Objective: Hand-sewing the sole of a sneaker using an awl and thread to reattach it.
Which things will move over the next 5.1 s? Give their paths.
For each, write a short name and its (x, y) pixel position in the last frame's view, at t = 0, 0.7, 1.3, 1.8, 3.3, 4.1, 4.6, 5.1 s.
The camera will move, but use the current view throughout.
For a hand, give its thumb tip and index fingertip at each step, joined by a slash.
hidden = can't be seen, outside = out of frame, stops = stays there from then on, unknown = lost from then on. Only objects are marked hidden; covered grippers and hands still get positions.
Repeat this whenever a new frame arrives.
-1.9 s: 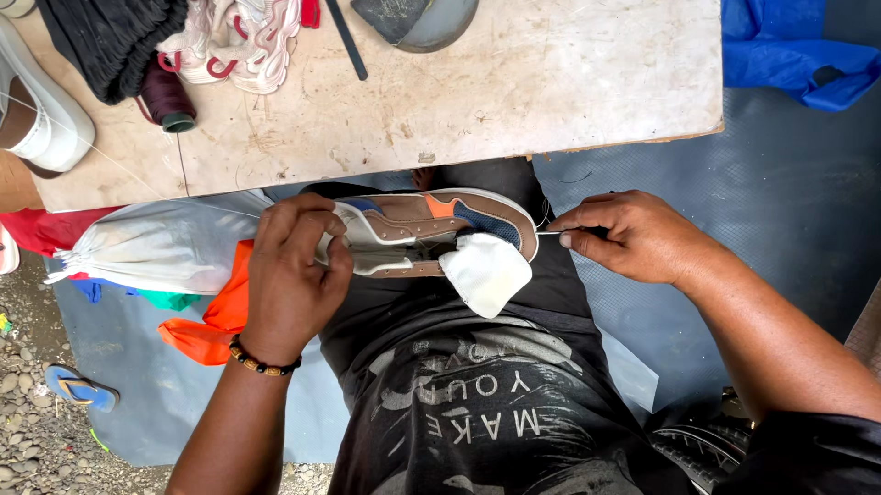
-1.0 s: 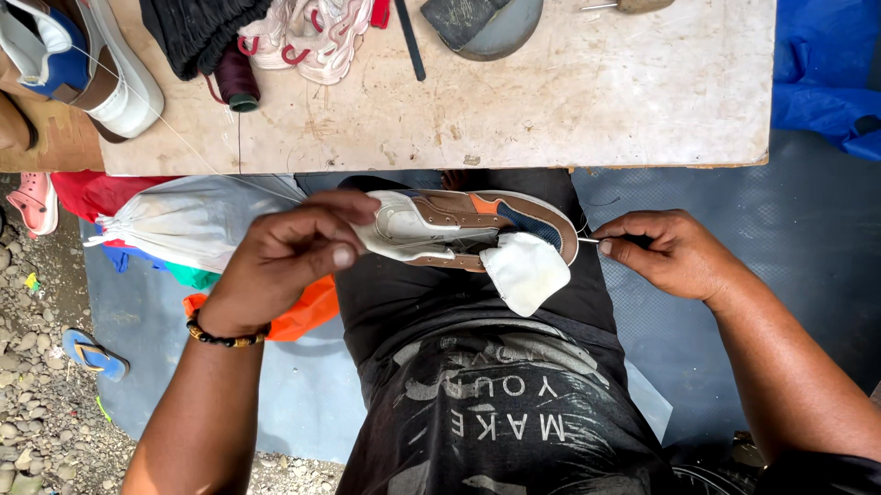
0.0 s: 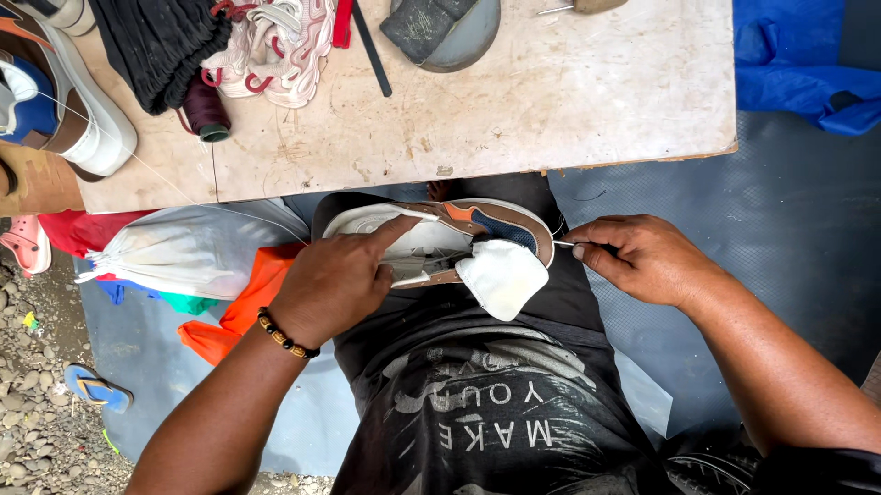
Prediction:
stitching awl: (573, 245) (575, 245) (562, 246) (559, 249) (573, 237) (586, 234) (589, 240) (581, 226)
white sewing thread: (268, 221) (257, 215) (296, 245) (293, 238) (285, 227) (249, 235) (253, 228) (551, 220)
left hand: (383, 267)/(409, 215) (368, 274)/(378, 271) (488, 243)/(500, 247) (487, 256)/(498, 260) (339, 278)/(322, 288) (365, 264)/(365, 238) (351, 251)/(352, 240) (344, 251)/(340, 237)
right hand: (576, 247)/(562, 243) (581, 254)/(564, 241) (569, 254)/(565, 248) (562, 257)/(564, 254) (534, 236)/(552, 242) (587, 237)/(575, 230) (593, 245)/(583, 239) (576, 234)/(566, 195)

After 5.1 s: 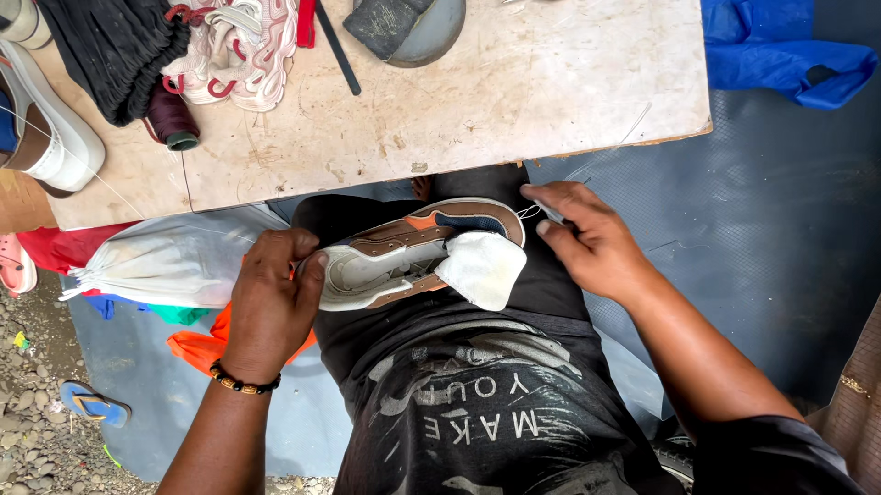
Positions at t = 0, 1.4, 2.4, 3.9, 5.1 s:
brown, blue and white sneaker: (417, 253) (415, 250) (394, 242) (384, 244) (412, 254)
stitching awl: (553, 216) (621, 195) (551, 235) (526, 224) (549, 232)
white sewing thread: (529, 212) (543, 210) (322, 195) (322, 195) (216, 260)
left hand: (316, 254)/(312, 240) (362, 258)/(331, 231) (513, 249)/(503, 203) (507, 242)/(497, 208) (285, 333)/(288, 329)
right hand: (549, 224)/(537, 186) (592, 197)/(593, 198) (557, 244)/(539, 225) (534, 227)/(526, 226) (558, 235)/(549, 221)

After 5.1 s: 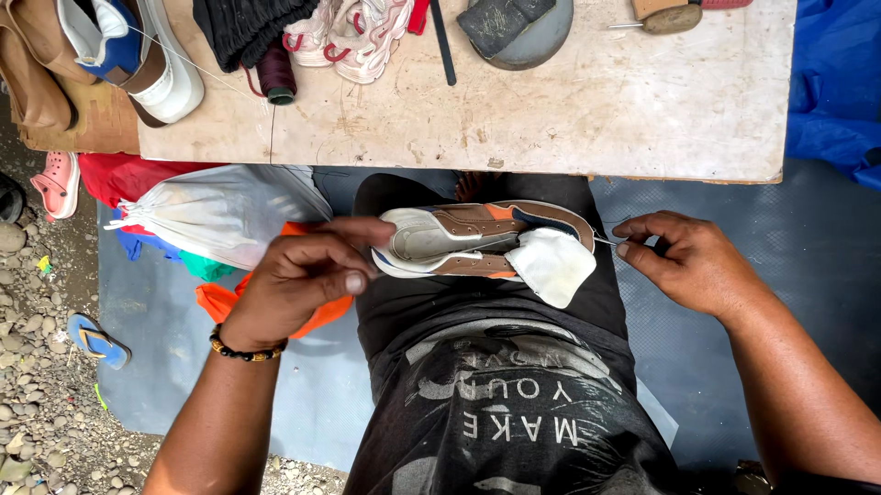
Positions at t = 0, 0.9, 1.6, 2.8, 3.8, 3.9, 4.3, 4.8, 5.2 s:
brown, blue and white sneaker: (482, 239) (482, 239) (482, 239) (483, 227) (485, 220) (495, 221) (478, 240) stops
stitching awl: (614, 243) (615, 243) (614, 243) (594, 244) (683, 235) (622, 245) (617, 246) (621, 244) (634, 245)
white sewing thread: (314, 199) (429, 276) (444, 264) (348, 200) (371, 195) (370, 198) (323, 205) (326, 204) (355, 227)
left hand: (373, 276)/(377, 274) (374, 300)/(379, 290) (386, 284)/(397, 284) (496, 252)/(508, 255) (505, 248)/(511, 257) (509, 248)/(520, 259) (286, 197)/(274, 216) (235, 196)/(232, 210) (267, 198)/(278, 201)
right hand: (624, 247)/(615, 234) (621, 248)/(609, 238) (622, 249)/(609, 239) (605, 249)/(615, 251) (653, 237)/(662, 250) (587, 252)/(608, 258) (576, 251)/(596, 249) (627, 250)/(612, 236) (638, 254)/(622, 238)

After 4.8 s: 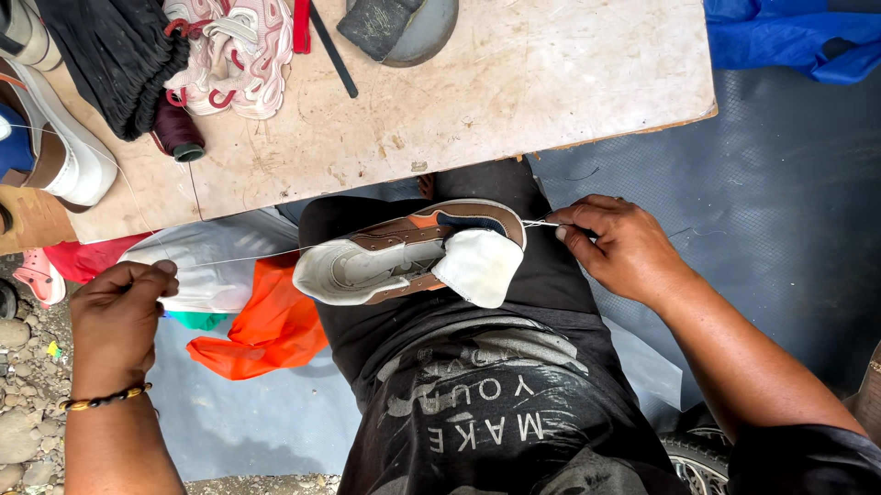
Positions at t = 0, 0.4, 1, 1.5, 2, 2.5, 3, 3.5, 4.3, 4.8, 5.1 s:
brown, blue and white sneaker: (410, 253) (410, 253) (410, 253) (410, 253) (413, 255) (412, 254) (424, 242) (423, 231) (428, 228) (430, 231) (427, 237)
stitching awl: (556, 224) (568, 224) (563, 233) (633, 222) (553, 231) (616, 201) (586, 245) (559, 237) (566, 253) (549, 243) (535, 242)
white sewing thread: (248, 258) (269, 282) (272, 287) (284, 287) (277, 268) (278, 247) (327, 213) stops
left hand: (164, 268)/(164, 284) (171, 277)/(185, 276) (218, 274)/(224, 272) (260, 297)/(258, 289) (257, 284)/(241, 282) (229, 261)/(206, 258) (427, 279)/(412, 276) (485, 225)/(501, 232) (458, 250)/(473, 247) (462, 255)/(476, 254) (455, 254)/(466, 258)
right hand: (562, 230)/(546, 218) (574, 232)/(556, 219) (574, 239)/(556, 228) (623, 225)/(622, 166) (526, 239)/(537, 227) (573, 213)/(574, 211) (567, 257)/(550, 233) (533, 247)/(531, 231) (568, 260)/(546, 236) (574, 257)/(542, 236) (563, 255)/(533, 243)

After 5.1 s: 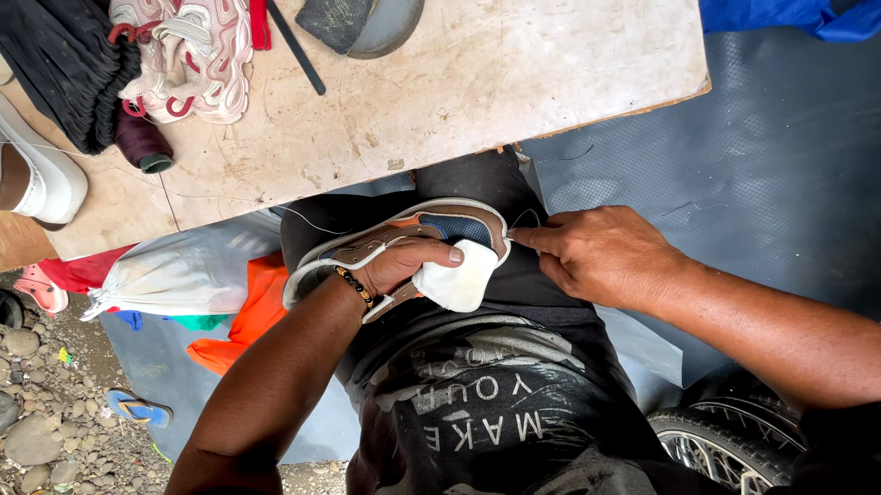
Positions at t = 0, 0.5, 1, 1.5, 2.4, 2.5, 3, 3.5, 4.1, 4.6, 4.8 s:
brown, blue and white sneaker: (410, 234) (405, 232) (398, 232) (394, 253) (394, 250) (393, 252) (393, 252) (406, 225) (404, 227) (385, 260) (375, 264)
stitching awl: (515, 239) (503, 234) (535, 214) (533, 213) (529, 221) (531, 225) (528, 220) (520, 219) stops
white sewing thread: (306, 220) (306, 220) (306, 220) (306, 220) (281, 225) (390, 262) (397, 275) (280, 234) (273, 237) (255, 224) (324, 301)
left hand: (438, 251)/(451, 253) (444, 253)/(456, 256) (418, 265)/(434, 249) (322, 268)/(325, 232) (366, 280)/(385, 258) (351, 291)/(360, 270) (317, 358)/(333, 343) (438, 236)/(455, 220) (437, 242)/(453, 231) (318, 302)/(326, 284) (270, 343)/(272, 331)
right hand: (543, 251)/(513, 239) (523, 247)/(502, 238) (547, 221)/(520, 212) (543, 221)/(525, 212) (536, 227)/(520, 217) (537, 226)/(525, 218) (536, 222)/(525, 216) (528, 222)/(527, 221) (522, 223)/(527, 222) (523, 222)/(527, 225) (523, 223)/(523, 216)

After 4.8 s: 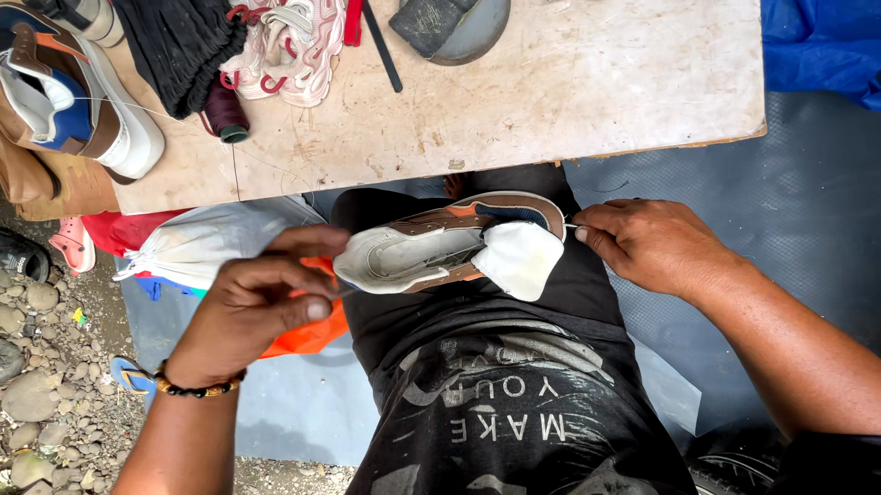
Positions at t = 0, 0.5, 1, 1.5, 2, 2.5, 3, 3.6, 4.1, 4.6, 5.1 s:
brown, blue and white sneaker: (449, 243) (457, 236) (455, 225) (459, 230) (461, 227) (458, 248) (460, 247) (460, 247) (464, 247) (464, 249) (481, 229)
stitching awl: (575, 227) (579, 231) (561, 232) (575, 233) (756, 197) (594, 231) (599, 229) (649, 251) (615, 224) (587, 228) (662, 207)
white sewing thread: (372, 283) (351, 206) (319, 222) (326, 225) (325, 224) (321, 243) (325, 253) (403, 271) (427, 267) (338, 227) (596, 203)
left hand: (342, 301)/(345, 291) (442, 260)/(462, 246) (488, 245)/(504, 240) (493, 242)/(509, 229) (479, 252)/(472, 260) (317, 251)/(314, 263) (307, 264)/(309, 275) (380, 290)/(385, 294) (406, 287)/(413, 259) (365, 266)/(340, 283) (469, 249)/(461, 230)
right hand: (581, 232)/(579, 227) (584, 232)/(575, 224) (573, 234)/(579, 233) (569, 238)/(594, 237) (709, 208)/(699, 237) (552, 239)/(577, 246) (601, 234)/(585, 225) (642, 243)/(629, 239) (591, 229)/(575, 219) (549, 233)/(580, 233) (653, 215)/(641, 201)

